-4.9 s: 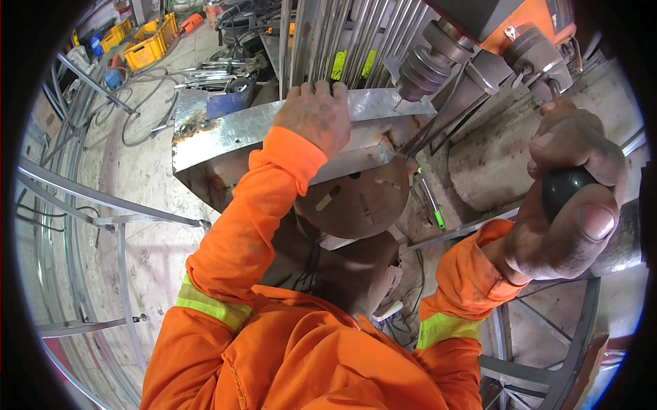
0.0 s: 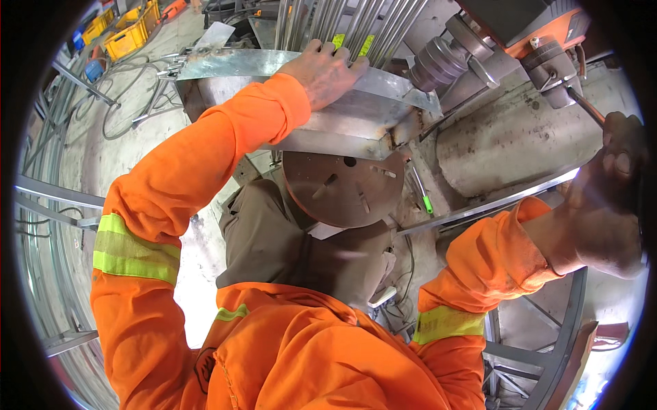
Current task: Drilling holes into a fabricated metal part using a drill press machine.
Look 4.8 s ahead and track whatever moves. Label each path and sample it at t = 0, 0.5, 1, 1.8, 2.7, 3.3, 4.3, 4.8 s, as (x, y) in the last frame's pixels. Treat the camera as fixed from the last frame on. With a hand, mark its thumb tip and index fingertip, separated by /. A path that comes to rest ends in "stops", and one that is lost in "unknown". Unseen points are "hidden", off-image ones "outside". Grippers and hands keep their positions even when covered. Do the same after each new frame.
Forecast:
drill press feed lever with black knob: hidden (591, 125) (585, 119) (568, 126) (558, 132) stops
left hand: (335, 73)/(357, 57) (344, 82)/(352, 69) (342, 76)/(346, 66) (354, 75)/(355, 66) stops

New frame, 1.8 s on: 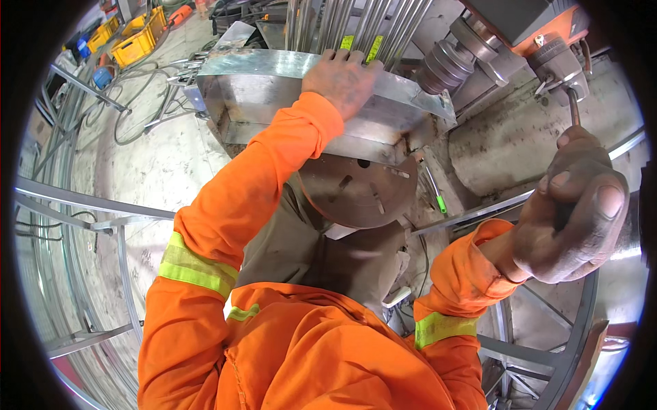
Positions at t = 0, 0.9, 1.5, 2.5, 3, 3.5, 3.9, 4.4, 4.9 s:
drill press feed lever with black knob: (576, 127) (566, 133) (570, 137) (568, 135) (565, 137) stops
right hand: (582, 198)/(557, 185) (570, 204)/(536, 189) (575, 213)/(541, 191) (574, 211)/(541, 194) (570, 213)/(535, 196) (555, 215)/(528, 192) (553, 216)/(528, 192) (544, 214)/(522, 190) (546, 216)/(526, 193)

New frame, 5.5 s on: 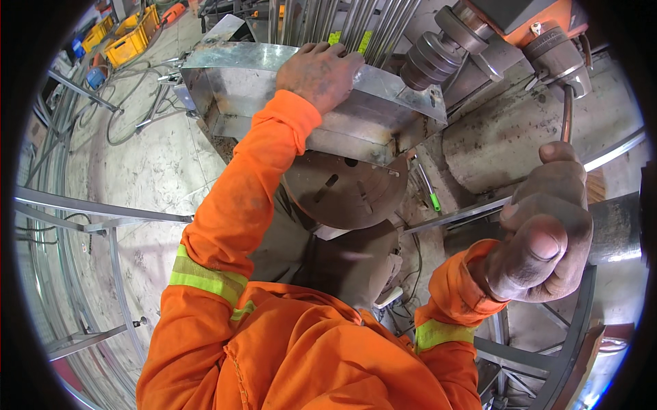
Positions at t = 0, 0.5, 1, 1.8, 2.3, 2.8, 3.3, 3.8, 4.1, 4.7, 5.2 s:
drill press feed lever with black knob: (565, 142) (563, 149) (561, 148) (557, 147) (553, 150) (550, 148) (546, 148) (544, 151) (546, 153) (552, 151) (554, 151)
right hand: (546, 246)/(519, 205) (543, 249)/(516, 214) (528, 258)/(512, 212) (503, 264)/(498, 217) (490, 262)/(488, 218) (475, 257)/(480, 218) (472, 253)/(477, 218) (468, 250)/(473, 222) (464, 245)/(474, 222) (468, 233)/(485, 216) (474, 238)/(486, 218)

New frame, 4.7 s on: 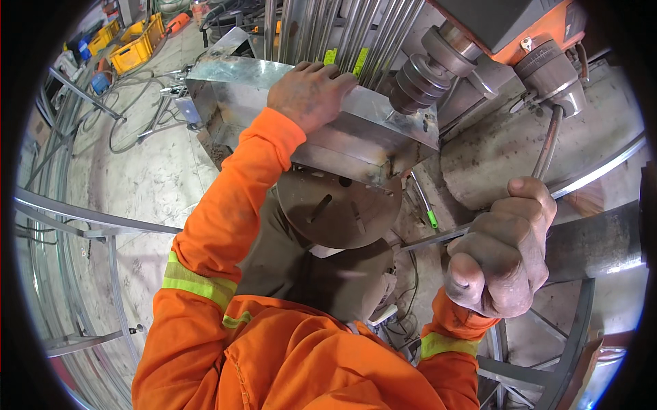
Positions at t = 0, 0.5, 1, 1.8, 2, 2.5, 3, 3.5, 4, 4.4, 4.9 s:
right hand: (441, 265)/(466, 244) (446, 271)/(466, 246) (437, 291)/(464, 246) (428, 281)/(459, 247) (431, 276)/(460, 247) (431, 258)/(459, 248) (429, 256)/(457, 249) (429, 252)/(456, 248) (431, 257)/(455, 250) (428, 260)/(453, 247) (423, 258)/(451, 248)

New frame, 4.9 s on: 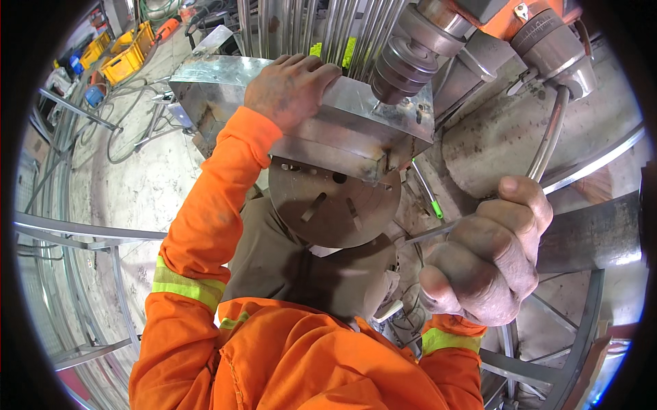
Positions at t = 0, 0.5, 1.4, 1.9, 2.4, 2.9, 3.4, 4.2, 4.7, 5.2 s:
right hand: (405, 278)/(442, 259) (404, 270)/(436, 260) (405, 270)/(436, 258) (407, 267)/(435, 259) (409, 263)/(435, 256) (410, 257)/(440, 256) (406, 257)/(441, 255) (412, 255)/(441, 257) (410, 252)/(438, 253) (410, 247)/(432, 256)

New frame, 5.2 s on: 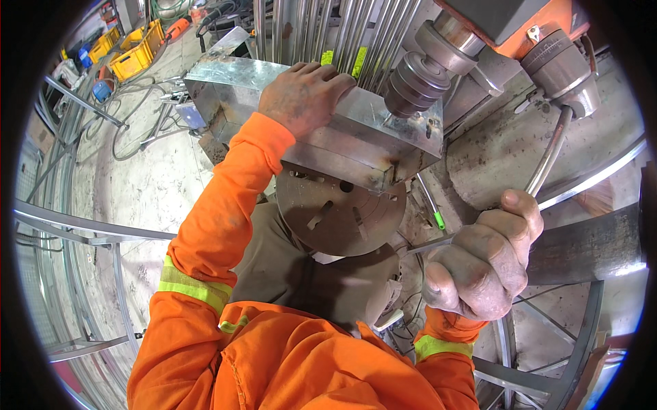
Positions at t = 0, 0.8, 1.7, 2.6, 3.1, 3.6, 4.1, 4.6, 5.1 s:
drill press feed lever with black knob: (531, 192) (529, 191) (528, 191) (527, 191) (524, 190) (522, 189) (512, 184) stops
right hand: (419, 256)/(441, 264) (415, 255)/(439, 263) (419, 256)/(443, 259) (417, 258)/(443, 261) (422, 254)/(442, 254) (424, 249)/(441, 250) (432, 226)/(443, 229) (422, 226)/(438, 239) (430, 215)/(442, 232)

